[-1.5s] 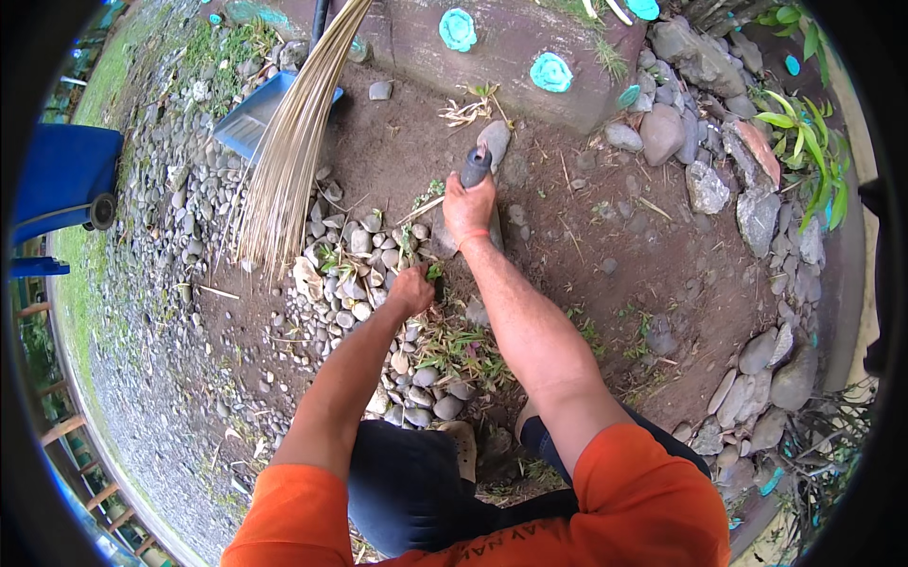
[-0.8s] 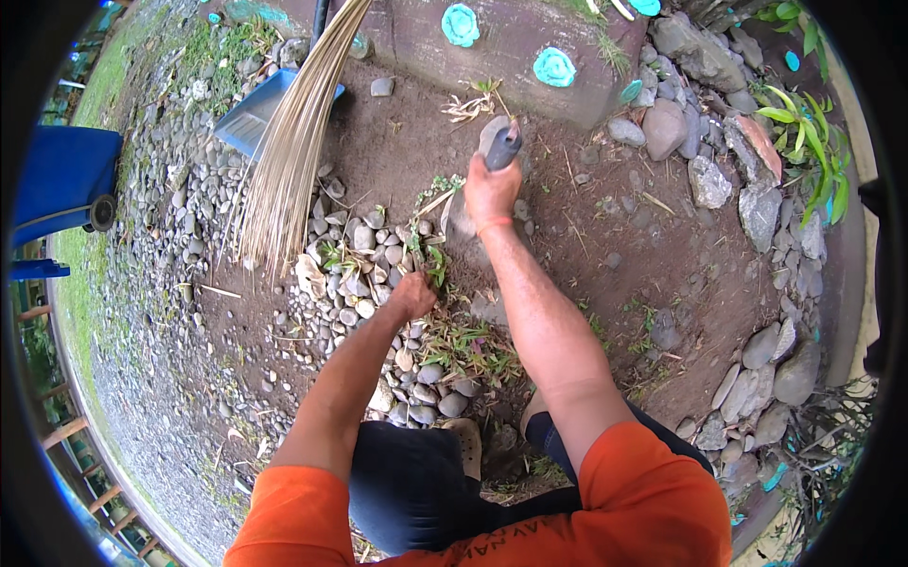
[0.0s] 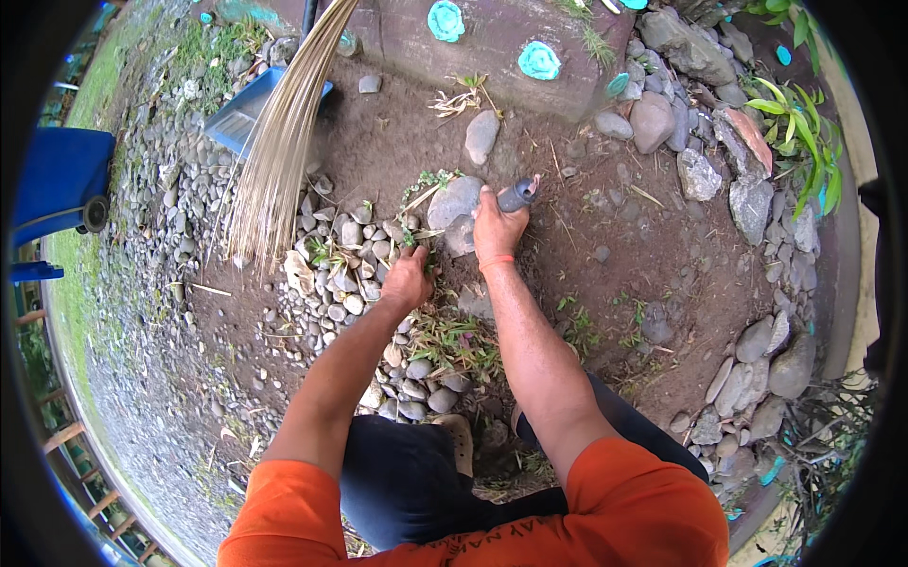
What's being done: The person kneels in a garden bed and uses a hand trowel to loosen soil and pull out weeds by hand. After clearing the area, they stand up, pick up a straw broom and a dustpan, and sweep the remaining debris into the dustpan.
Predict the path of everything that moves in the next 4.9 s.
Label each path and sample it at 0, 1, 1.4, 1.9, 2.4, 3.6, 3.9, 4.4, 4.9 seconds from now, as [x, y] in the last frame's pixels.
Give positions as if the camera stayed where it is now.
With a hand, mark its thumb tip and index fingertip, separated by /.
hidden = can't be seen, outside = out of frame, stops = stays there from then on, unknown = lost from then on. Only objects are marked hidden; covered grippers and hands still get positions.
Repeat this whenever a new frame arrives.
hand trowel with dark handle: [488, 215] [459, 212] [448, 227] [470, 242] [481, 261] [583, 290] [526, 233] [543, 259] [560, 205]
green weed tuft: [426, 264] [425, 290] [446, 316] hidden hidden hidden hidden hidden hidden
bunch of grassy weeds: [457, 342] [457, 342] [457, 342] [457, 342] [457, 342] [508, 382] [489, 381] stops
left hand: [435, 272]/[424, 254] [428, 306]/[428, 290] [431, 334]/[436, 321] [425, 323]/[430, 294] [429, 325]/[435, 306] [477, 395]/[502, 359] [440, 299]/[438, 268] [419, 237]/[411, 231] [420, 189]/[418, 193]
right hand: [489, 185]/[494, 199] [455, 182]/[461, 185] [436, 200]/[441, 200] [462, 213]/[471, 208] [476, 233]/[483, 226] [574, 268]/[579, 267] [514, 227]/[523, 211] [532, 252]/[548, 244] [556, 197]/[568, 204]

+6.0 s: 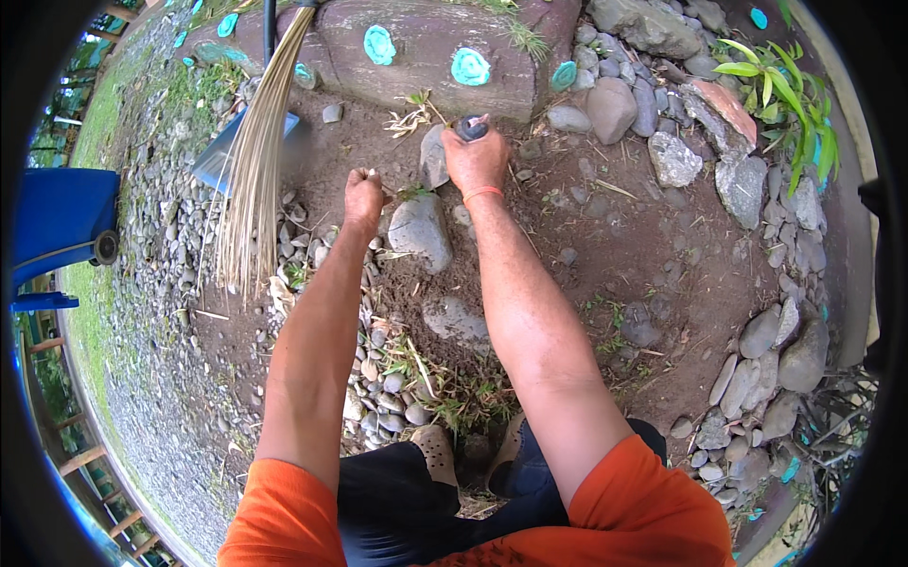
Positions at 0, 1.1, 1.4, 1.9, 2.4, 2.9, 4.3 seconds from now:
hand trowel with dark handle: [454, 145] [461, 149] [456, 156] [445, 166] [501, 105] [422, 216] [623, 425]
small-leaved weed sprig: [404, 191] [409, 193] [404, 195] [394, 199] [437, 376] hidden hidden
bunch of grassy weeds: [465, 393] [465, 393] [465, 393] [465, 393] [465, 393] [481, 399] [497, 403]
left hand: [374, 169]/[373, 173] [401, 197]/[403, 208] [398, 196]/[405, 204] [390, 204]/[401, 213] [445, 379]/[435, 382] [469, 420]/[472, 400] [471, 413]/[470, 397]
right hand: [449, 133]/[462, 135] [455, 127]/[468, 127] [456, 127]/[470, 131] [439, 152]/[451, 157] [490, 95]/[507, 92] [414, 220]/[418, 205] [629, 429]/[638, 408]

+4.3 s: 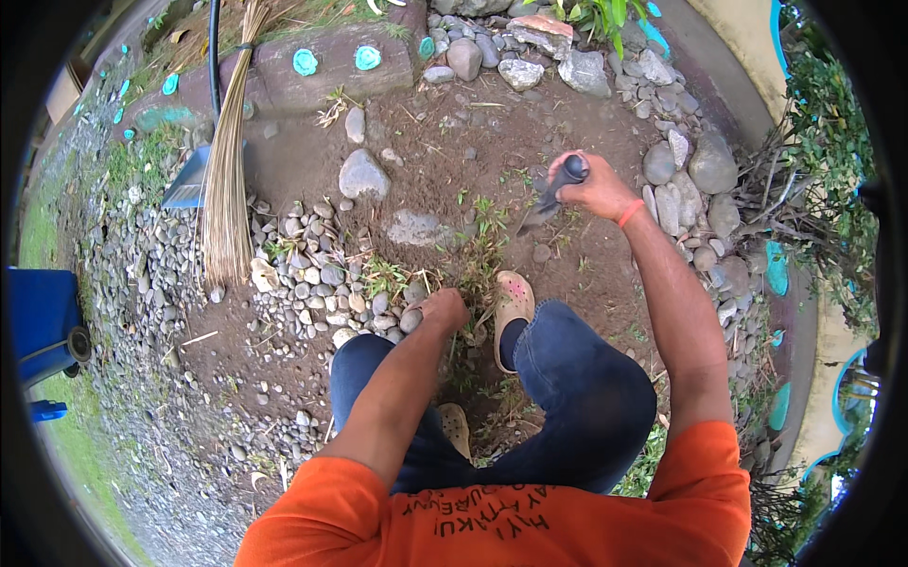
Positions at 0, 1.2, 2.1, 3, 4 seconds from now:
hand trowel with dark handle: [553, 193] [395, 207] [386, 219] [384, 229] [373, 208]
bunch of grassy weeds: [472, 291] [442, 324] [442, 324] [442, 324] [453, 318]
left hand: [455, 307]/[449, 300] [388, 291]/[385, 291] [391, 300]/[386, 298] [395, 298]/[374, 288] [437, 297]/[426, 281]
right hand: [558, 191]/[554, 176] [391, 170]/[398, 173] [372, 197]/[377, 191] [371, 211]/[377, 208] [363, 179]/[368, 179]

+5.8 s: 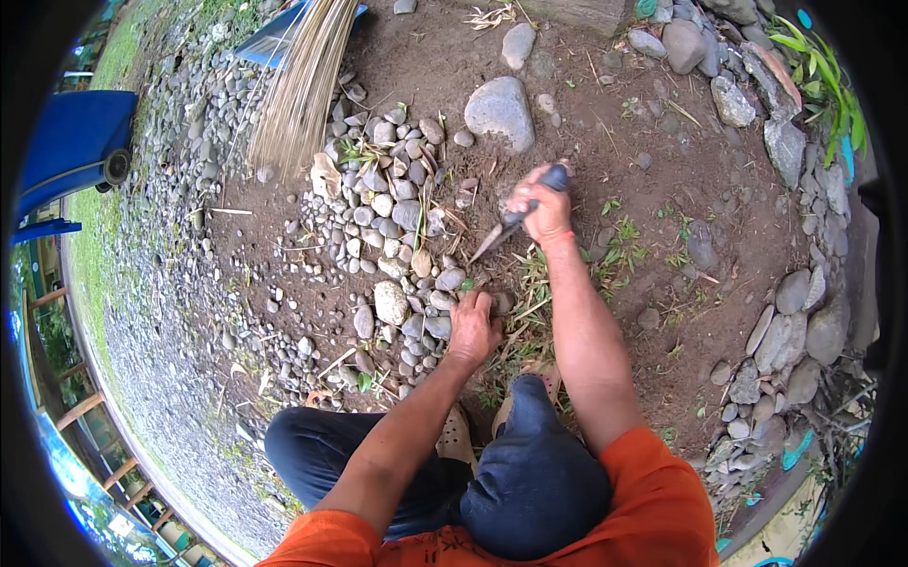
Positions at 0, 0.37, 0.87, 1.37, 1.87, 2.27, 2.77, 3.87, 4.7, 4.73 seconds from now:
hand trowel with dark handle: [516, 215] [529, 156] [553, 197] [596, 232] [500, 157] [548, 181] [584, 225] [628, 223] [635, 271] [632, 279]
angular gray stone: [499, 302] [496, 301] [450, 229] stops
bunch of grassy weeds: [529, 315] [529, 315] [529, 315] [529, 315] [537, 302] [565, 312] [565, 312] [565, 312] [593, 302] [589, 303]
left hand: [496, 321]/[491, 302] [500, 319]/[487, 289] [426, 246]/[404, 226] [427, 238]/[428, 224] [545, 324]/[551, 303] [445, 211]/[433, 200] [425, 151]/[413, 154] [512, 296]/[508, 272] [556, 344]/[565, 327] [556, 341]/[565, 325]
right hand: [520, 186]/[530, 175] [547, 137]/[562, 119] [542, 192]/[547, 174] [586, 217]/[595, 199] [490, 154]/[504, 139] [549, 175]/[561, 156] [587, 222]/[601, 212] [625, 190]/[634, 191] [632, 242]/[643, 251] [631, 249]/[642, 259]

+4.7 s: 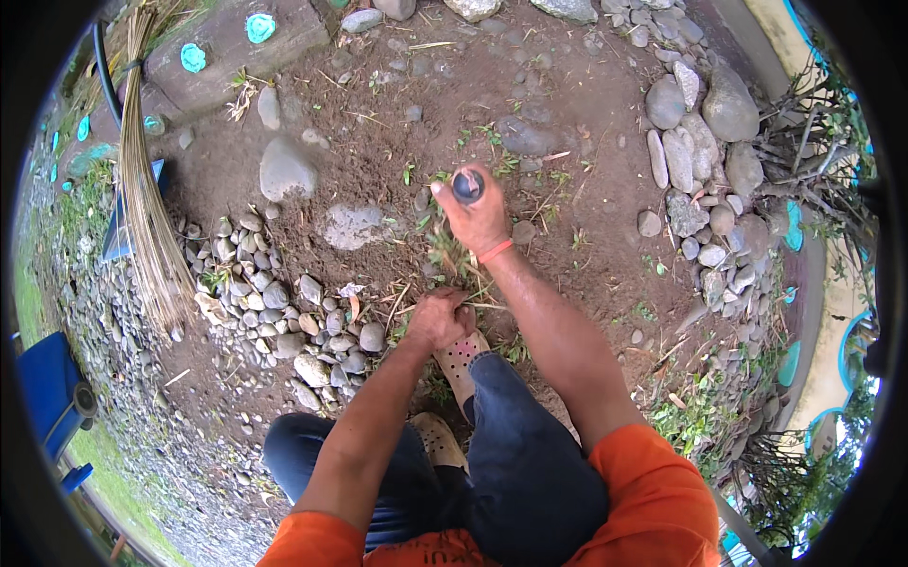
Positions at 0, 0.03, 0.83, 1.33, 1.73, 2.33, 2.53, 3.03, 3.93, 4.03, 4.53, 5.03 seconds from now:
hand trowel with dark handle: [460, 208] [461, 217] [587, 123] [516, 78] [460, 96] [455, 116] [467, 79] [461, 129] [482, 126] [512, 103] [504, 122] [498, 123]
bunch of grassy weeds: [451, 259] [448, 263] [477, 253] stops
left hand: [465, 312]/[465, 292] [462, 309]/[463, 291] [441, 259]/[431, 237] [439, 201]/[429, 192] [437, 214]/[436, 210] [441, 215]/[440, 212] [441, 217]/[440, 213] [449, 221]/[450, 217] [460, 216]/[455, 214] [457, 219]/[451, 219] stops
right hand: [436, 188]/[454, 187] [438, 195]/[456, 194] [572, 112]/[585, 89] [503, 50]/[514, 45] [449, 67]/[458, 59] [441, 83]/[450, 73] [442, 77]/[450, 63] [448, 99]/[457, 88] [477, 98]/[484, 86] [487, 96]/[494, 87] [501, 97]/[526, 77] [497, 93]/[512, 81]

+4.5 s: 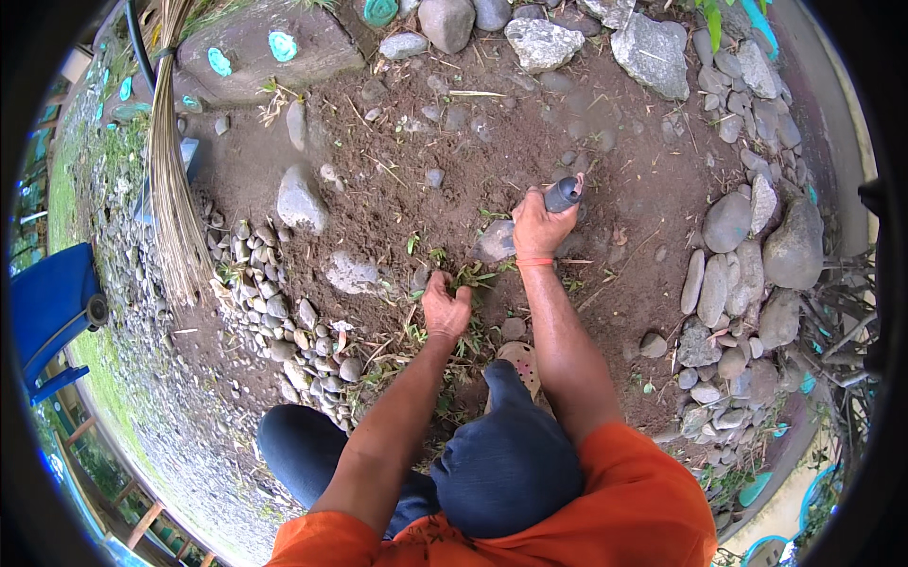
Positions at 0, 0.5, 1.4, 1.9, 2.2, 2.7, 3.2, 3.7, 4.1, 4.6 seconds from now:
hand trowel with dark handle: [529, 217] [523, 215] [521, 183] [487, 199] [519, 165] [482, 221] [544, 177] [539, 153] [531, 157] [564, 209]
left hand: [463, 288]/[450, 285] [459, 286]/[452, 280] [448, 333]/[437, 319] [419, 253]/[411, 240] [411, 240]/[409, 239] [434, 296]/[435, 290] [444, 274]/[441, 269] [464, 311]/[463, 304] [508, 247]/[476, 220] [501, 260]/[497, 260]
right hand: [534, 187]/[572, 167] [531, 182]/[556, 166] [509, 167]/[521, 162] [482, 168]/[494, 163] [516, 141]/[525, 142] [487, 183]/[497, 182] [557, 140]/[566, 139] [530, 114]/[544, 106] [523, 120]/[534, 110] [560, 185]/[574, 180]

